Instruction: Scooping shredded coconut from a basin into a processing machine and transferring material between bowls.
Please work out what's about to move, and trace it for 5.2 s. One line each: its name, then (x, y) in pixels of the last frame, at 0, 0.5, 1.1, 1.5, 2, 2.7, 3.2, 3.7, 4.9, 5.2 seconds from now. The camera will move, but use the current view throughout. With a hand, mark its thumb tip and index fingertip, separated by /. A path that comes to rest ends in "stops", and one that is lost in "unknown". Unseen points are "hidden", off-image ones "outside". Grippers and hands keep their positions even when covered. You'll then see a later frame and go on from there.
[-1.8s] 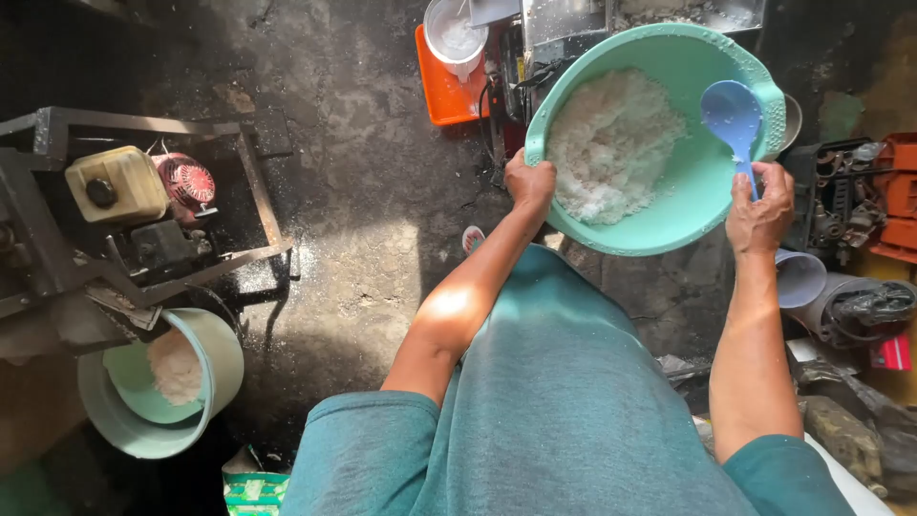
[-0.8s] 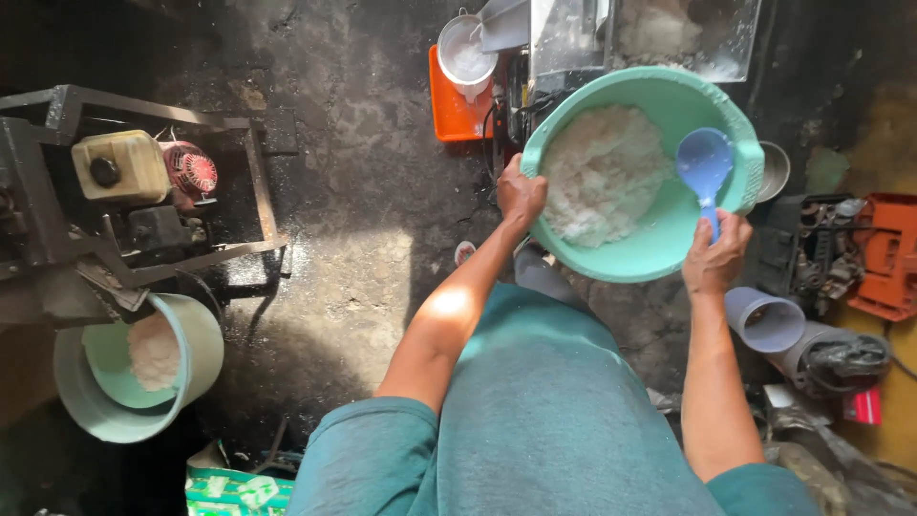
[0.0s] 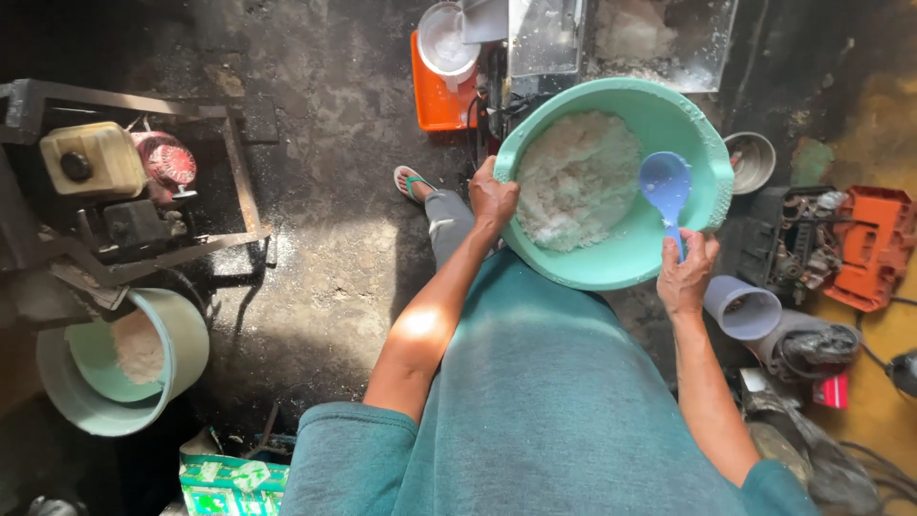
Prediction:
blue plastic scoop spoon: (668, 193) (690, 4) outside outside (647, 19) (657, 25) (660, 7) (654, 20) (669, 130) (651, 158)
left hand: (508, 189)/(508, 171) (510, 188)/(513, 173) (512, 189)/(510, 180) (512, 190)/(510, 181) (515, 191)/(512, 182) (515, 193)/(514, 184) (516, 193)/(512, 187) (516, 193)/(510, 188) (521, 195)/(522, 184) (525, 193)/(528, 171)
right hand: (671, 237)/(680, 231) (732, 29)/(720, 36) (756, 8)/outside outside/(743, 9) (698, 42)/(692, 48) (693, 53)/(684, 78) (696, 17)/(702, 43) (695, 49)/(692, 46) (717, 155)/(710, 152) (674, 188)/(669, 173)

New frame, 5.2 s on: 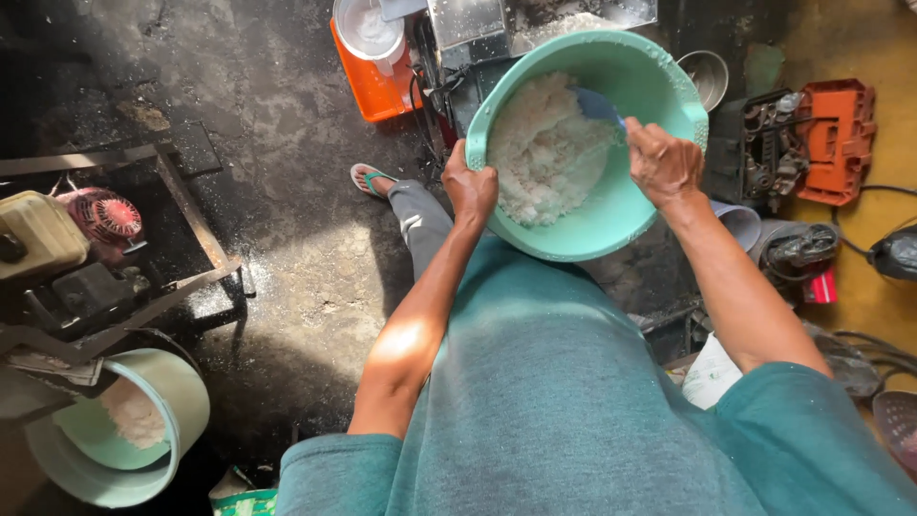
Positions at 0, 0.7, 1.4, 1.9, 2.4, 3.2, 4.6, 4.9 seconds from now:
blue plastic scoop spoon: (605, 112) (576, 149) (599, 167) outside outside outside outside outside
left hand: (484, 176)/(482, 152) (483, 176)/(478, 155) (473, 184)/(470, 164) (476, 180)/(473, 169) (476, 176)/(474, 165) (478, 178)/(478, 165) (481, 183)/(481, 171) (479, 185)/(479, 173)
right hand: (633, 138)/(626, 124) (594, 189)/(595, 189) (620, 183)/(617, 170) outside outside outside outside outside

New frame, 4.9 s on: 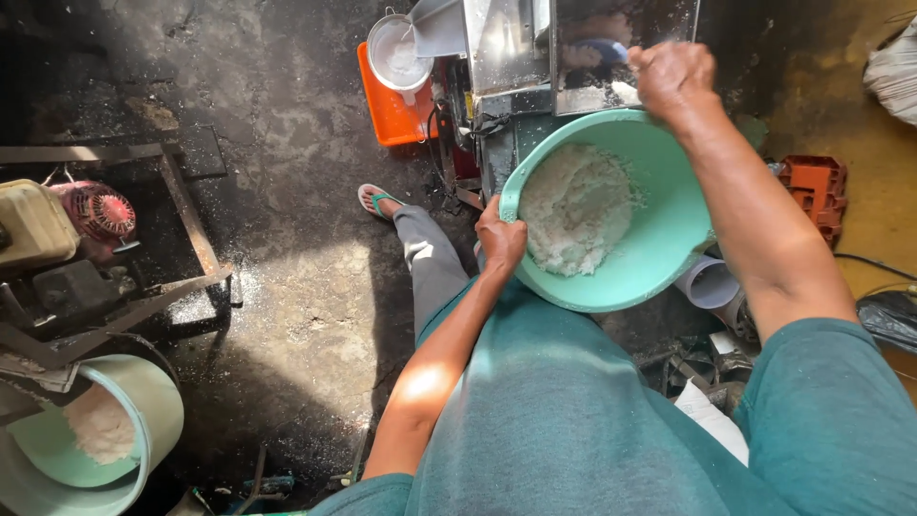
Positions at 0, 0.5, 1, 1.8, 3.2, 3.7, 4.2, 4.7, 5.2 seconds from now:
mint green plastic basin with shredded coconut: (613, 209) (617, 210) (619, 210) (623, 205) (619, 215) (596, 219) (530, 225) (432, 247) (276, 335)
blue plastic scoop spoon: (608, 52) (667, 23) (629, 37) (680, 201) (610, 240) (641, 232) (561, 213) (467, 191) (238, 411)
left hand: (513, 226)/(515, 215) (517, 226)/(517, 215) (520, 227)/(521, 215) (522, 232)/(522, 220) (533, 255)/(528, 238) (504, 277)/(495, 253) (465, 305)/(451, 279) (402, 340)/(378, 335) (305, 418)/(295, 411)
right hand: (644, 53)/(623, 61) (730, 54)/(708, 58) (654, 76)/(670, 56) (709, 241)/(708, 224) (628, 260)/(627, 243) (664, 259)/(663, 239) (702, 81)/(698, 75) (525, 228)/(509, 205) (275, 400)/(256, 399)

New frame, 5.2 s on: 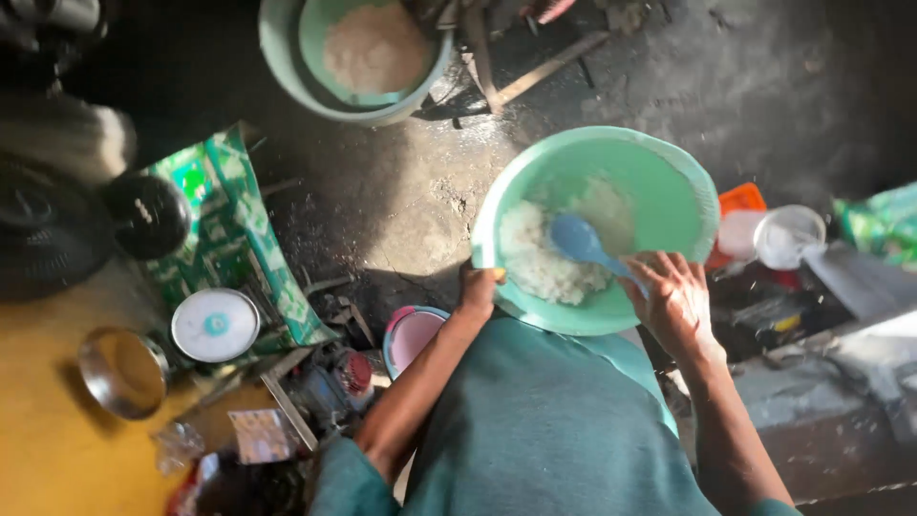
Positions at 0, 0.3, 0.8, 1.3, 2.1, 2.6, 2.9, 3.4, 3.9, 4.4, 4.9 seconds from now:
mint green plastic basin with shredded coconut: (596, 231) (457, 211) (387, 267) (337, 211) (278, 207) (368, 291) (379, 345) (375, 373) (337, 313) (343, 309) (439, 287)
blue plastic scoop spoon: (589, 247) (477, 215) (405, 242) (357, 187) (297, 185) (364, 264) (365, 319) (350, 353) (312, 305) (315, 303) (407, 282)
mint green plastic basin with shredded coconut: (367, 46) (367, 46) (367, 43) (374, 38) (340, 34) (250, 72) (145, 228) (58, 377) (83, 370) (78, 365) (80, 348)
left hand: (505, 276)/(495, 258) (422, 298)/(403, 283) (419, 346)/(408, 331) (347, 268)/(335, 273) (281, 266)/(274, 268) (432, 307)/(434, 314) (437, 338)/(439, 349) (419, 316)/(414, 331) (340, 244)/(344, 252) (335, 245)/(366, 252) (449, 212)/(467, 217)
right hand: (626, 286)/(624, 268) (546, 88)/(543, 89) (395, 122)/(399, 104) (403, 87)/(412, 91) (384, 107)/(382, 102) (321, 56)/(311, 43) (230, 155)/(208, 175) (55, 314)/(54, 323) (67, 312)/(71, 325) (36, 332)/(63, 310) (195, 262)/(203, 257)

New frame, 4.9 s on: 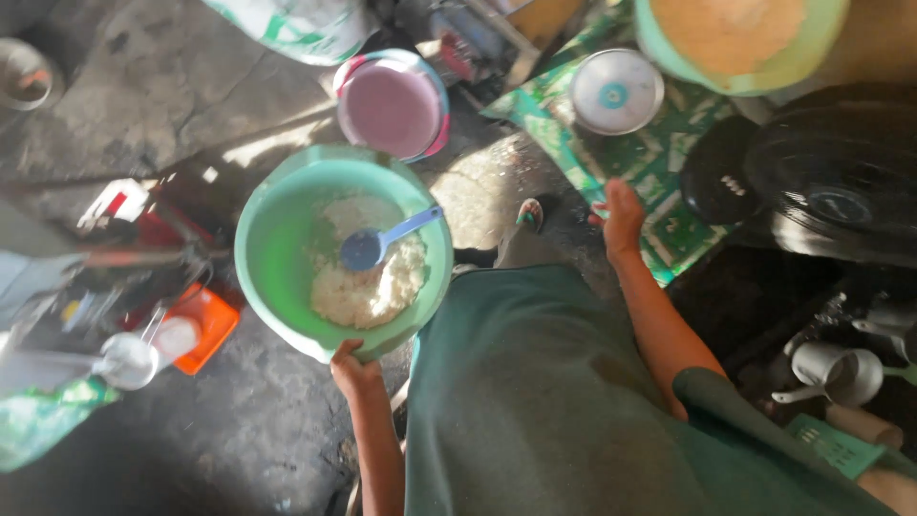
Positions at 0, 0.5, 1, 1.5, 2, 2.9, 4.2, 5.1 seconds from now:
mint green plastic basin with shredded coconut: (344, 254) (280, 242) (111, 275) outside outside outside outside outside
blue plastic scoop spoon: (381, 241) (303, 233) (120, 257) outside outside outside outside outside
left hand: (354, 340)/(342, 335) (319, 326)/(309, 327) (175, 338)/(174, 342) (69, 300)/(75, 307) (26, 274)/(31, 283) outside outside outside
right hand: (614, 181)/(614, 181) (462, 230)/(470, 223) (41, 96)/(36, 89) outside outside outside outside outside

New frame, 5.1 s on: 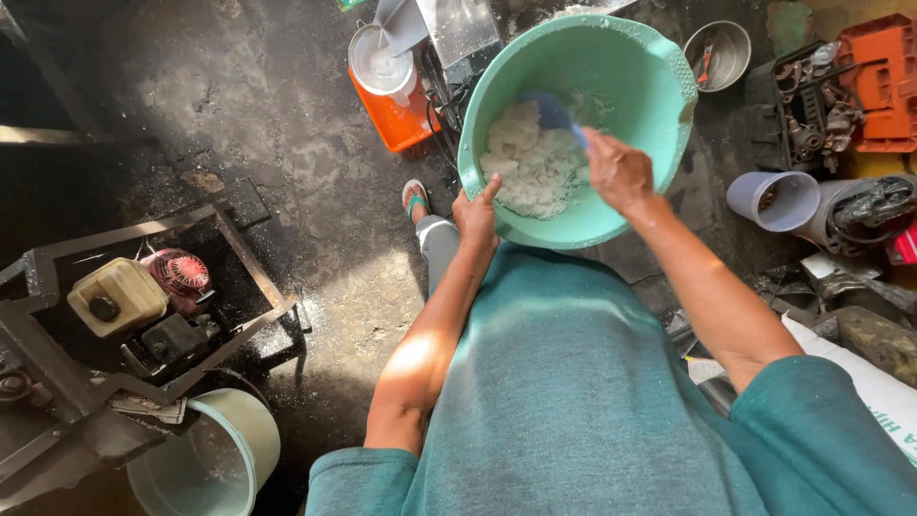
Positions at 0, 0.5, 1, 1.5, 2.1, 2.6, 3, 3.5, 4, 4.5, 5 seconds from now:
blue plastic scoop spoon: (556, 116) (534, 193) (563, 200) (601, 155) (604, 142) (607, 132) (550, 190) (562, 218) (588, 193) outside (624, 21)
left hand: (502, 172)/(489, 183) (508, 164)/(498, 176) (507, 166)/(497, 175) (486, 180)/(478, 190) (486, 189)/(477, 186) (495, 167)/(482, 172) (506, 168)/(494, 174) (503, 170)/(491, 180) (495, 177)/(485, 186) (497, 189)/(488, 188) (492, 182)/(485, 179)
right hand: (587, 150)/(574, 132) (578, 238)/(558, 216) (604, 225)/(588, 207) (634, 183)/(621, 158) outside/(626, 11) (638, 156)/(650, 182) (577, 235)/(568, 215) (602, 250)/(586, 234) (624, 217)/(612, 197) (639, 2)/(631, 4) (669, 48)/(644, 33)

